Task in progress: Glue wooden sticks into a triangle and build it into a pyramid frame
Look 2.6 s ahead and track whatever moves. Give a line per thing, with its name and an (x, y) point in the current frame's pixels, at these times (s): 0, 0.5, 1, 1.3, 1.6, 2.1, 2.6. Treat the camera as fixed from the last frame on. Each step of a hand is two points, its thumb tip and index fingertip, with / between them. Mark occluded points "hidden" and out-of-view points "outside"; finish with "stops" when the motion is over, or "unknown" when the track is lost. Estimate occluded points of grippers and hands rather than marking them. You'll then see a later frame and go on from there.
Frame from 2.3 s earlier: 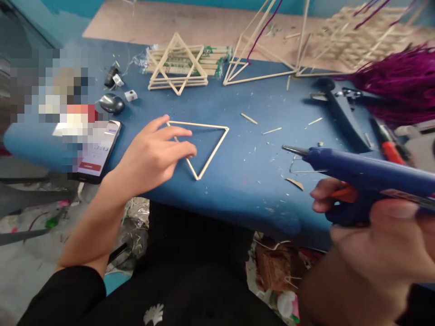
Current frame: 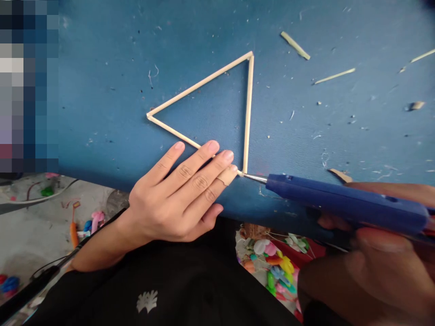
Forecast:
wooden stick triangle: (215, 115) (215, 114) (215, 114) (215, 115) (215, 114) (213, 119) (222, 140)
blue hot glue gun: (370, 210) (376, 212) (383, 214) (381, 211) (373, 218) outside hidden
left hand: (219, 208)/(243, 175) (220, 208)/(242, 176) (215, 204)/(242, 174) (215, 205)/(240, 173) (214, 205)/(241, 175) (203, 184)/(244, 171) (185, 146)/(219, 130)

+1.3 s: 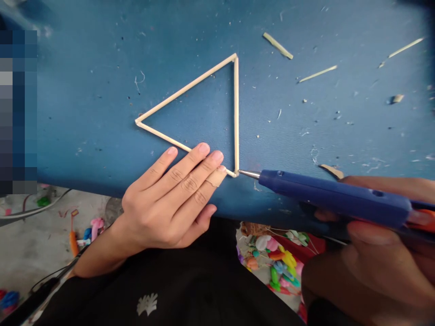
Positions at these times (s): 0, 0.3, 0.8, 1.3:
wooden stick triangle: (203, 118) (203, 117) (201, 122) (209, 144)
blue hot glue gun: (367, 205) (360, 212) outside hidden
left hand: (209, 208)/(232, 174) (208, 207)/(233, 176) (195, 188)/(234, 173) (171, 152)/(206, 134)
right hand: (347, 212)/(325, 197) (338, 225)/(315, 202) (406, 226)/(377, 197) outside

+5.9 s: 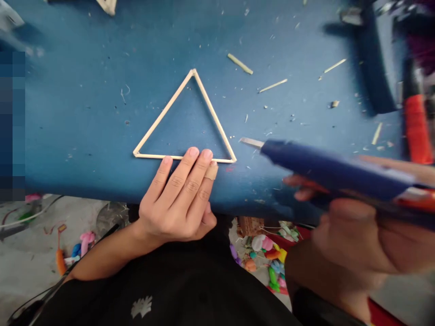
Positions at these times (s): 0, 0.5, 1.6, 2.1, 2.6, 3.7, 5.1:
wooden stick triangle: (188, 129) (180, 133) stops
blue hot glue gun: (407, 136) outside (289, 89) stops
left hand: (207, 206)/(223, 168) (200, 207)/(216, 180) (178, 206)/(196, 188) (176, 209)/(196, 191) (174, 210)/(194, 190) (173, 208)/(197, 192) (176, 210)/(196, 189)

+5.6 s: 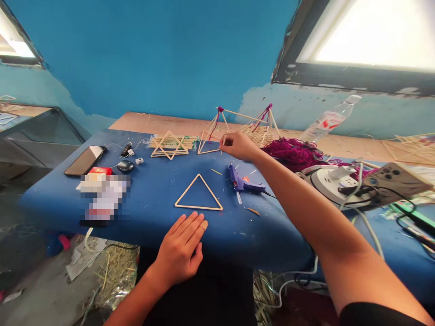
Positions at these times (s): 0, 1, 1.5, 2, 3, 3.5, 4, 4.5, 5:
wooden stick triangle: (199, 197) (199, 197) (199, 197) (199, 197) (200, 196) (202, 181) (225, 137) (215, 144) (213, 142)
short wooden stick: (222, 147) outside hidden hidden hidden hidden hidden hidden hidden
left hand: (197, 241)/(209, 223) (199, 240)/(210, 221) (201, 241)/(210, 222) (201, 241)/(210, 222) (195, 186)/(187, 185) (193, 149)/(186, 158) (187, 148)/(190, 151) (207, 153)/(204, 155) (203, 149)/(199, 153)
right hand: (221, 148)/(222, 149) outside unknown

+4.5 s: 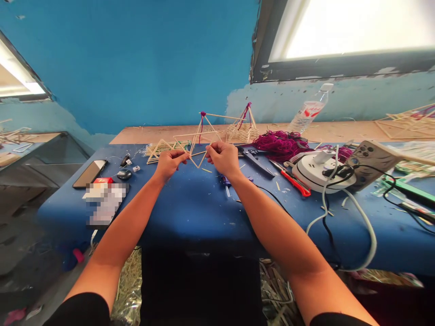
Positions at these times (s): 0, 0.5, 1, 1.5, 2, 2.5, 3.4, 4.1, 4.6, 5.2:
wooden stick triangle: (196, 146) (193, 144) (188, 141) (190, 143) (200, 149) (201, 158) (197, 169) (200, 139) (196, 148) (204, 157)
left hand: (191, 155)/(191, 157) (187, 152)/(186, 156) (184, 148)/(183, 152) (184, 146)/(183, 151) (176, 145)/(179, 147) (190, 155)/(190, 156) (193, 159)/(190, 163) (183, 147)/(190, 150) (189, 155)/(187, 155) (192, 157)/(191, 156)
right hand: (206, 147)/(207, 153) (202, 147)/(202, 152) (203, 150)/(202, 153) (200, 154)/(195, 153) (210, 145)/(207, 146) (206, 148)/(204, 149) (201, 155)/(202, 158) (205, 154)/(199, 156) (196, 162)/(197, 161) (211, 145)/(210, 146)

